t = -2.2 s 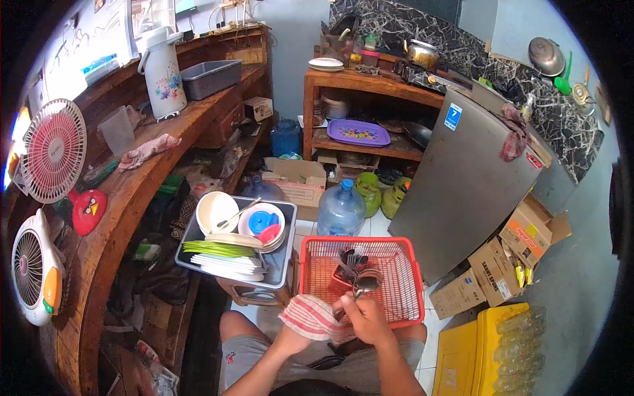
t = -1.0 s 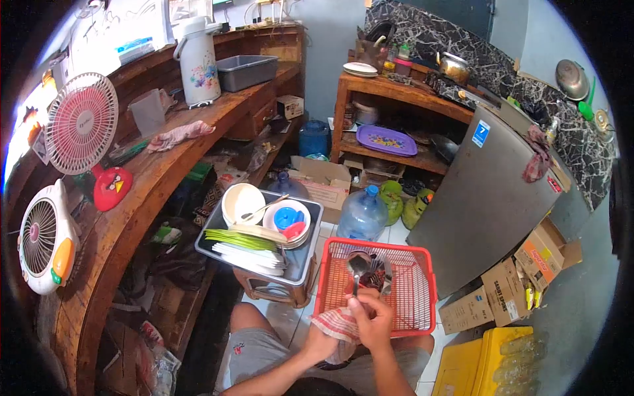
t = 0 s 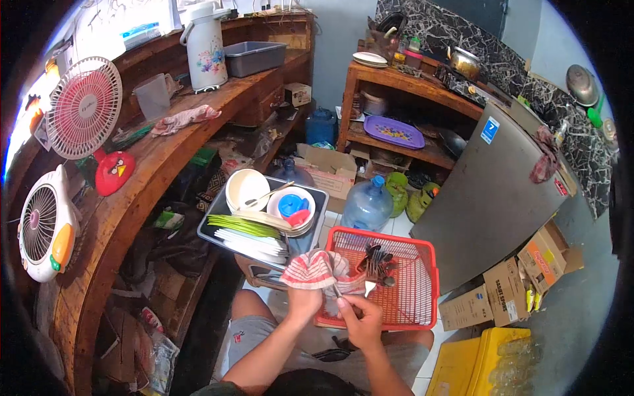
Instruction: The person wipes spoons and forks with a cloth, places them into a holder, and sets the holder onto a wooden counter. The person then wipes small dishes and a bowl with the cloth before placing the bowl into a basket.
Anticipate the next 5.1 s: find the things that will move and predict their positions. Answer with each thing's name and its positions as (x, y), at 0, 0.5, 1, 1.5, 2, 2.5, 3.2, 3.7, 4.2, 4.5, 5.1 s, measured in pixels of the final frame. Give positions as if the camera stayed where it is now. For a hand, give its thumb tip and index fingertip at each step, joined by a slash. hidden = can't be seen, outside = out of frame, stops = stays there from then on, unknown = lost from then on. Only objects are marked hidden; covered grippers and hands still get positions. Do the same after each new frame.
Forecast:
red and white striped cloth: (317, 272) (319, 278) (330, 292) (337, 303) (328, 333) (324, 309) (341, 307) (374, 256) (380, 262) (379, 269) (352, 279)
metal spoon: (336, 288) (333, 278) (341, 271) (363, 274) (403, 280) (370, 302) (356, 293) (383, 236) (389, 241) hidden hidden
metal fork: (369, 290) (372, 287) (378, 291) (399, 272) (436, 276) (403, 280) (406, 280) (406, 253) (399, 253) hidden hidden
left hand: (320, 265)/(319, 260) (329, 274)/(326, 270) (348, 290)/(344, 283) (354, 305)/(355, 295) (323, 337)/(327, 326) (333, 307)/(329, 280) (354, 285)/(353, 280) (378, 234)/(378, 230) (387, 242)/(386, 237) (388, 253)/(388, 243) (367, 295)/(361, 258)
right hand: (341, 302)/(338, 299) (343, 299)/(340, 299) (351, 300)/(349, 299) (366, 278)/(367, 282) (421, 267)/(414, 274) (374, 293)/(375, 297) (380, 297)/(379, 286) (408, 250)/(411, 225) (402, 256)/(396, 243) (399, 262)/(394, 256) (389, 281)/(390, 266)

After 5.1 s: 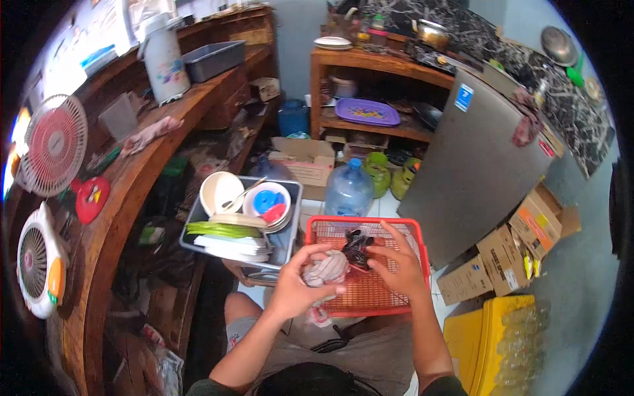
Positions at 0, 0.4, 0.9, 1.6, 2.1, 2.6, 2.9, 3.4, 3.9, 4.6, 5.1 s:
red and white striped cloth: (325, 271) (318, 298) (282, 295) (188, 249) (192, 245) (171, 228) (165, 229) (277, 277) (334, 286) (345, 282) (321, 310)
pale wooden chopstick: (246, 191) (246, 191) (246, 191) (246, 192) (252, 193) (255, 176) (290, 191) (394, 244) (396, 247) (381, 247) (368, 233)
wooden chopstick: (241, 195) (241, 195) (241, 195) (233, 202) (242, 201) (200, 203) (199, 192) (301, 220) (353, 235) (362, 235) hidden
left hand: (343, 285)/(331, 248) (310, 279)/(310, 280) (269, 278)/(271, 285) (200, 216)/(199, 208) (208, 213)/(212, 209) (174, 188)/(174, 184) (146, 189)/(147, 182) (266, 214)/(267, 208) (347, 234)/(350, 227) (373, 245)/(371, 232) (352, 291)/(348, 270)
right hand: (368, 268)/(367, 251) (347, 286)/(348, 282) (314, 277)/(313, 274) (256, 182)/(255, 174) (263, 183)/(260, 179) (276, 169)/(277, 166) (321, 182)/(319, 180) (415, 226)/(416, 221) (414, 236)/(415, 231) (386, 248)/(391, 233) (337, 311)/(344, 291)

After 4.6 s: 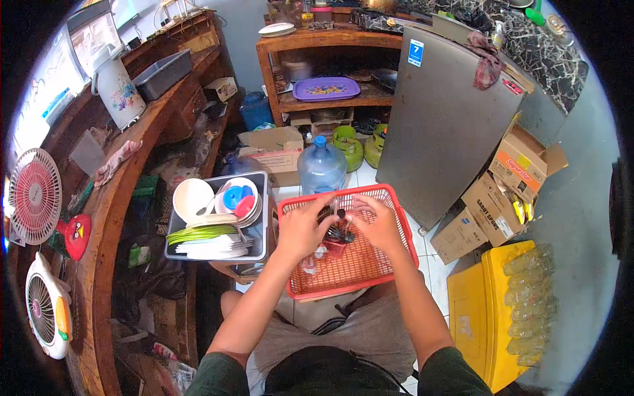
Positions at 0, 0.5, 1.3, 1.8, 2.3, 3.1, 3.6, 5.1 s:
red and white striped cloth: (313, 259) (288, 292) (301, 282) (306, 286) (290, 281) (293, 294) (286, 292) (273, 278)
pale wooden chopstick: (349, 218) (340, 199) stops
left hand: (334, 217)/(329, 204) (314, 267)/(306, 247) (302, 291)/(284, 273) (286, 271)/(284, 272) (269, 266)/(270, 267) (282, 273)/(295, 269) (258, 272)/(289, 264) (275, 280)/(272, 266)
right hand: (352, 217)/(354, 201) (310, 290)/(313, 268) (310, 268)/(309, 269) (314, 264)/(312, 256) (309, 276)/(309, 271) (297, 260)/(294, 258) (346, 258)/(346, 249) (338, 243)/(349, 223)

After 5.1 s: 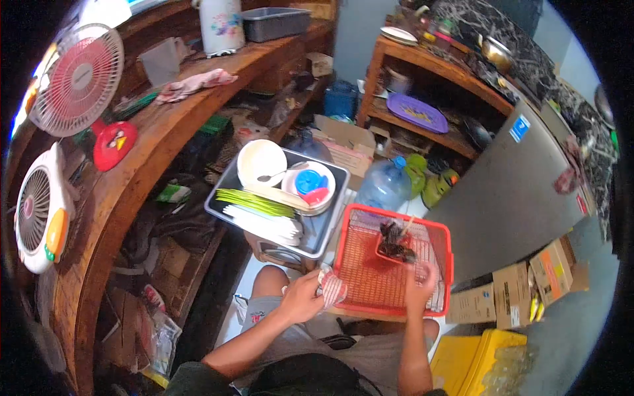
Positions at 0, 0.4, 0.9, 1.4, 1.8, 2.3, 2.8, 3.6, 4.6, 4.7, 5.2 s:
red and white striped cloth: (331, 288) (344, 277) (331, 287) (324, 290) (330, 287) (333, 277) (334, 280) (341, 288) (322, 306) (311, 301) (301, 250)
left hand: (334, 292)/(334, 276) (338, 284)/(339, 255) unknown
right hand: (395, 275)/(411, 260) (327, 308)/(337, 282) (332, 297)/(337, 275) (334, 293)/(329, 276) (334, 293)/(337, 271) (335, 290)/(340, 261) (339, 284)/(340, 265) (351, 291)/(353, 270) (344, 318)/(346, 301) (344, 311)/(343, 290) (297, 172)/(299, 162)

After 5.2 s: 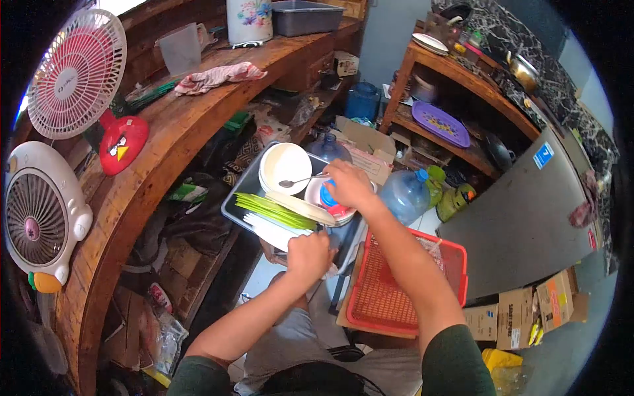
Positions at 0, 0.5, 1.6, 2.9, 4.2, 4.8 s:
red and white striped cloth: (325, 267) hidden (326, 335) (386, 359) (342, 333) (368, 312)
slim long-handled metal spoon: (297, 181) (298, 179) (405, 290) (469, 310) (451, 307) (430, 311)
large metal tablespoon: hidden hidden (353, 300) (448, 307) (429, 308) (404, 308)
left hand: (336, 251)/(318, 245) (330, 246)/(329, 247) (321, 307)/(318, 309) (393, 333)/(395, 339) (347, 325)/(342, 318) (353, 295)/(361, 294)
right hand: (327, 184)/(329, 173) (324, 174)/(325, 173) (408, 317)/(396, 322) (433, 317)/(439, 327) (421, 328)/(434, 337) (409, 333)/(421, 343)

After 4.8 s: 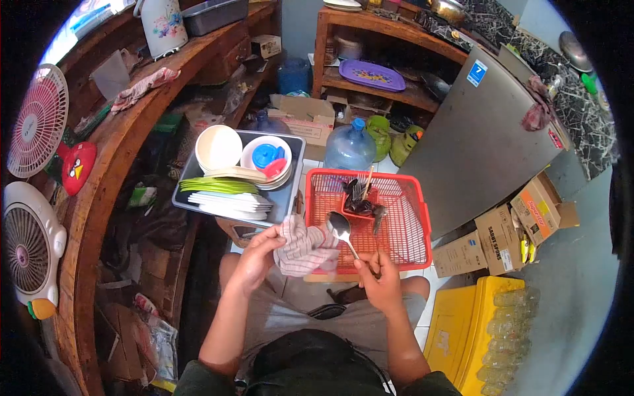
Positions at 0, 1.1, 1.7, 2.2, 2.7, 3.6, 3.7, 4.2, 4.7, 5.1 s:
red and white striped cloth: (305, 247) (302, 249) (321, 243) (320, 236) (320, 248) (356, 271) (358, 278) (363, 282) (304, 242) (343, 259)
slim long-handled metal spoon: (376, 236) (374, 233) (356, 238) (350, 245) (361, 234) (384, 210) (407, 209) (395, 207) (384, 211) (347, 219)
large metal tablespoon: (346, 238) (334, 232) (332, 254) (326, 256) (307, 216) (373, 241) (384, 247) (399, 238) (389, 239) (362, 247)
left hand: (283, 232)/(293, 231) (295, 236)/(302, 223) (320, 232)/(326, 224) (308, 230)/(316, 227) (309, 240)/(319, 237) (353, 267)/(358, 275) (355, 276)/(358, 282) (354, 284)/(355, 286) (280, 228)/(304, 216) (339, 243)/(349, 237)
right hand: (359, 262)/(378, 271) (348, 258)/(363, 271) (336, 263)/(348, 275) (328, 268)/(344, 282) (387, 251)/(372, 261) (375, 242)/(365, 257) (398, 233)/(385, 245) (391, 235)/(379, 252) (382, 240)/(372, 253) (348, 259)/(343, 256)

